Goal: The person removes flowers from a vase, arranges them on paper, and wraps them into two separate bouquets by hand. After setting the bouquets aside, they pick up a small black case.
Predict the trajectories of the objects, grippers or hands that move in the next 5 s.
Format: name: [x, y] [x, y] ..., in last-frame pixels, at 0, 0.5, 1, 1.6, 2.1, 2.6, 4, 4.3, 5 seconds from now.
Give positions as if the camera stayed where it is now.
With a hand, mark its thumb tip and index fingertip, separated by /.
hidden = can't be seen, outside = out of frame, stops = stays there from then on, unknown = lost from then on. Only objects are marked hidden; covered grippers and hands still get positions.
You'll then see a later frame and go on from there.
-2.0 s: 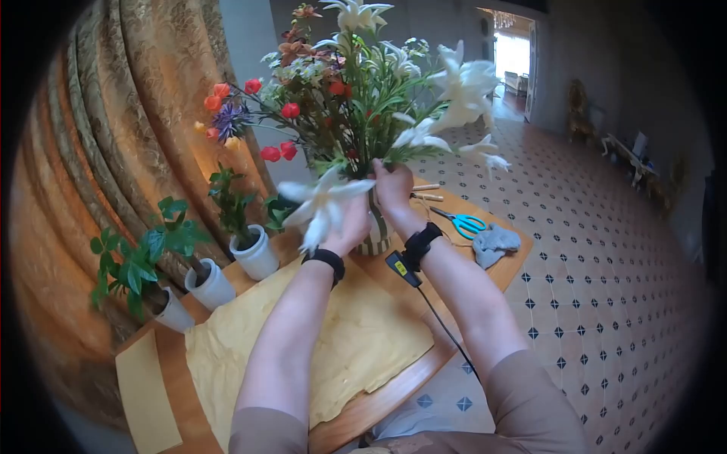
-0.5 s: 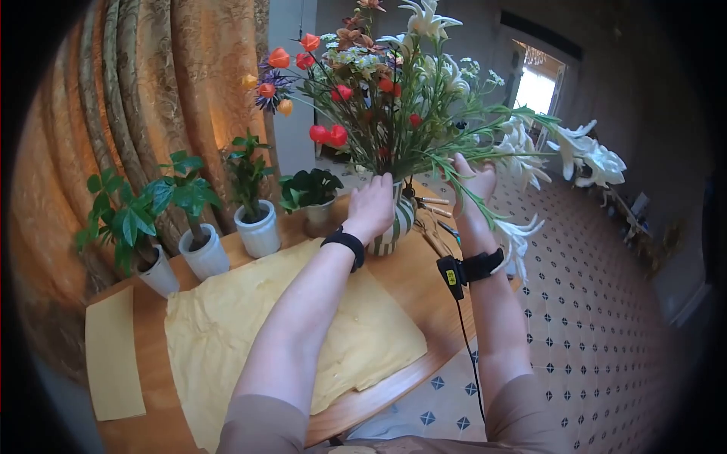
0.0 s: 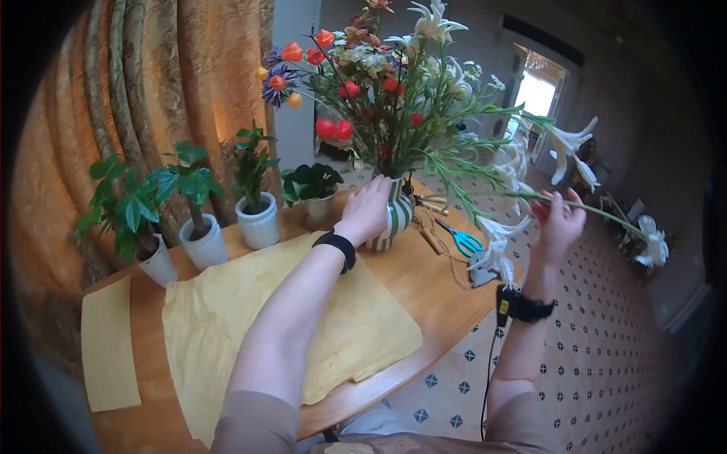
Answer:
single white flower on a long stem: [585, 208] [523, 307] [361, 325] [264, 304] [254, 286] [273, 318] [260, 330] [260, 330] [270, 315]
left hand: [380, 205]/[383, 178] [404, 281]/[402, 266] [269, 385]/[275, 378] [191, 379]/[199, 375] [193, 367]/[198, 361] [213, 386]/[211, 372] [187, 406]/[175, 381] [179, 398]/[171, 374] [204, 389]/[205, 382]
right hand: [557, 194]/[566, 189] [545, 304]/[548, 298] [377, 324]/[371, 312] [361, 343]/[360, 337] [363, 344]/[360, 339] [360, 346]/[360, 339] [376, 345]/[375, 335] [376, 356]/[374, 338] [377, 362]/[375, 341]

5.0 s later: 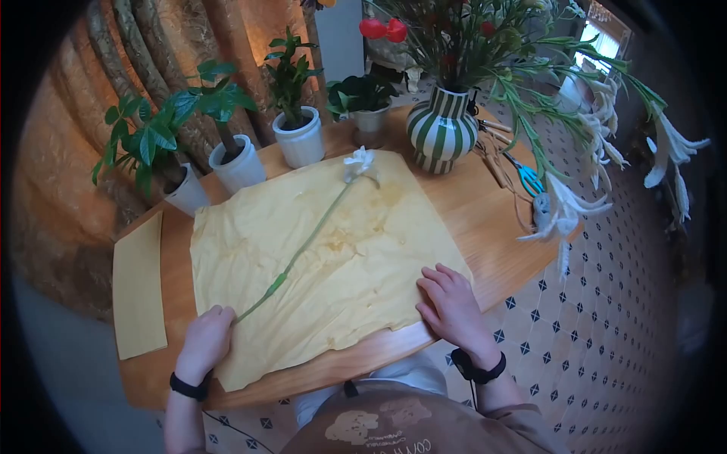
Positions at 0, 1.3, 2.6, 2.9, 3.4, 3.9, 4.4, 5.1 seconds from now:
branching white lily spray: [543, 100] [543, 100] [543, 100] [543, 100] [555, 62] [554, 57] [669, 97] [583, 249]
left hand: [229, 329]/[230, 321] [281, 314]/[289, 280] [472, 81]/[458, 71] [459, 84]/[450, 76] [454, 84]/[439, 79] [456, 82]/[448, 75] [454, 82]/[437, 76] [462, 185]/[457, 174]
right hand: [423, 306]/[424, 282] [450, 291]/[447, 257] [467, 65]/[460, 70] [466, 67]/[460, 70] [471, 77]/[469, 86] [477, 62]/[473, 73] [628, 75]/[621, 80] [531, 258]/[525, 258]

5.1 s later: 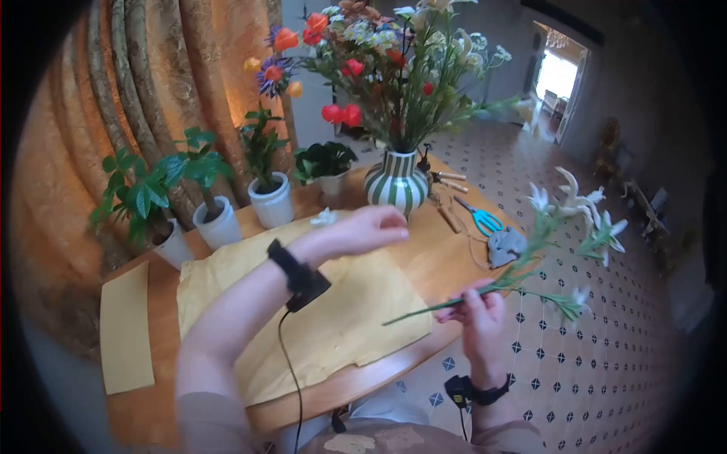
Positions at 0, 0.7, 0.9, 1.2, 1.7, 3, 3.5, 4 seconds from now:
branching white lily spray: [517, 272] [302, 266] [291, 241] [281, 276] [272, 280] [288, 275] stops
bunch of mixed flowers: [398, 74] [398, 74] [398, 74] [398, 74] [398, 74] [398, 74] [407, 83] [425, 90]
purple spiky flower stem: [286, 79] [286, 79] [286, 79] [286, 79] [286, 79] [286, 79] [286, 79] [321, 58]
leafy white lily stem: [460, 116] [460, 116] [460, 116] [460, 116] [460, 116] [460, 116] [460, 116] [486, 108]
left hand: [405, 235]/[403, 226] [227, 325]/[235, 325] [223, 312]/[233, 316] [224, 334]/[230, 342] [223, 343]/[211, 336] [278, 273]/[255, 253] [407, 146]/[392, 136] [423, 145]/[379, 128]
right hand: [470, 289]/[466, 290] [272, 343]/[269, 326] [292, 345]/[287, 323] [308, 345]/[307, 327] [316, 283]/[299, 259] [406, 200]/[410, 176] [416, 127]/[409, 130] [429, 119]/[409, 127]

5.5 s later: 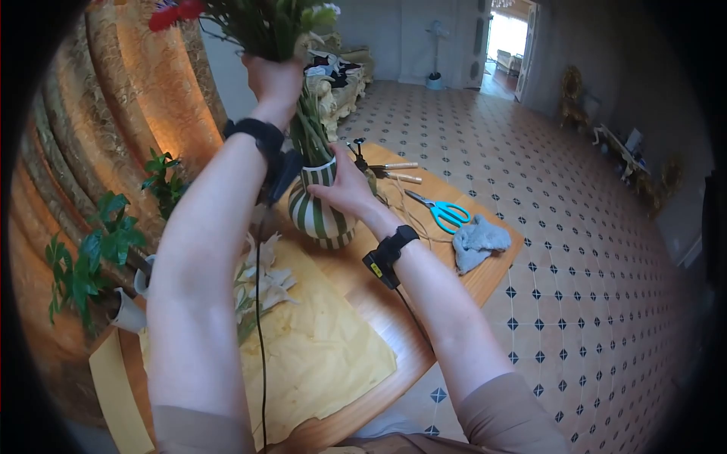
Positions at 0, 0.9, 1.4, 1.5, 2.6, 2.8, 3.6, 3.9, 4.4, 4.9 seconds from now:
bunch of mixed flowers: [276, 40] hidden hidden hidden [98, 381] [100, 385] stops
purple spiky flower stem: hidden hidden hidden hidden [88, 397] [88, 399] [87, 406] [87, 408] hidden [223, 341]
right hand: [311, 189]/[333, 145] [316, 181]/[327, 143] [326, 175]/[331, 142] [325, 176]/[331, 142] [331, 174]/[336, 140] [337, 170]/[340, 137] [358, 158]/[368, 129] [402, 150]/[413, 129] [459, 248]/[467, 201] [341, 445]/[324, 424]

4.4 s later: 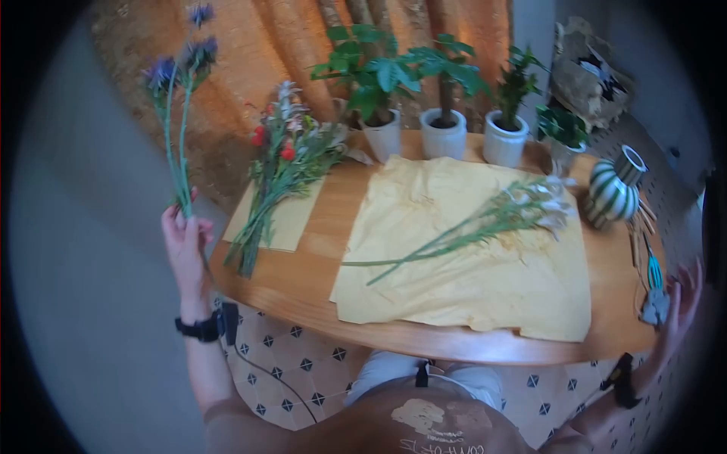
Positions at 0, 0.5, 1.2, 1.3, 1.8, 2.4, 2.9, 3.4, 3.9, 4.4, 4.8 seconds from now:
purple spiky flower stem: [178, 131] [504, 224] [495, 171] [489, 175] [474, 213] [476, 222] [461, 232] stops
left hand: [192, 214]/[183, 197] [384, 284]/[392, 266] [417, 219]/[424, 200] [411, 221]/[418, 206] [406, 253]/[413, 241] [409, 255]/[418, 243] [367, 277]/[370, 235] [445, 298]/[433, 249] [448, 297]/[426, 247] [409, 255]/[403, 230] [250, 215]/[241, 218]
right hand: [677, 286]/[692, 263] [544, 362]/[555, 335] [545, 352]/[553, 331] [545, 352]/[553, 330] [536, 308]/[537, 273] [486, 251]/[491, 198] [481, 258]/[491, 207] [482, 257]/[493, 209] unknown

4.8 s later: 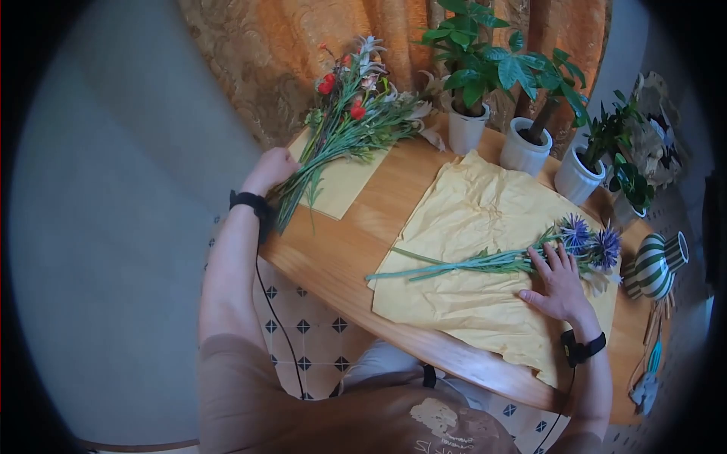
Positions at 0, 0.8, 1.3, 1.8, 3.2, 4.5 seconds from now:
leafy white lily stem: [358, 134] [361, 126] [366, 94] [285, 60] outside [529, 248]
left hand: [299, 166]/[288, 167] [299, 143]/[299, 144] [279, 119]/[279, 117] [232, 139]/[241, 132] [347, 31]/[358, 10] [430, 265]/[437, 260]
right hand: [521, 296]/[535, 250] [520, 300]/[534, 250] [520, 299]/[535, 250] [520, 300]/[536, 251] [526, 286]/[550, 243] [533, 313]/[548, 271]

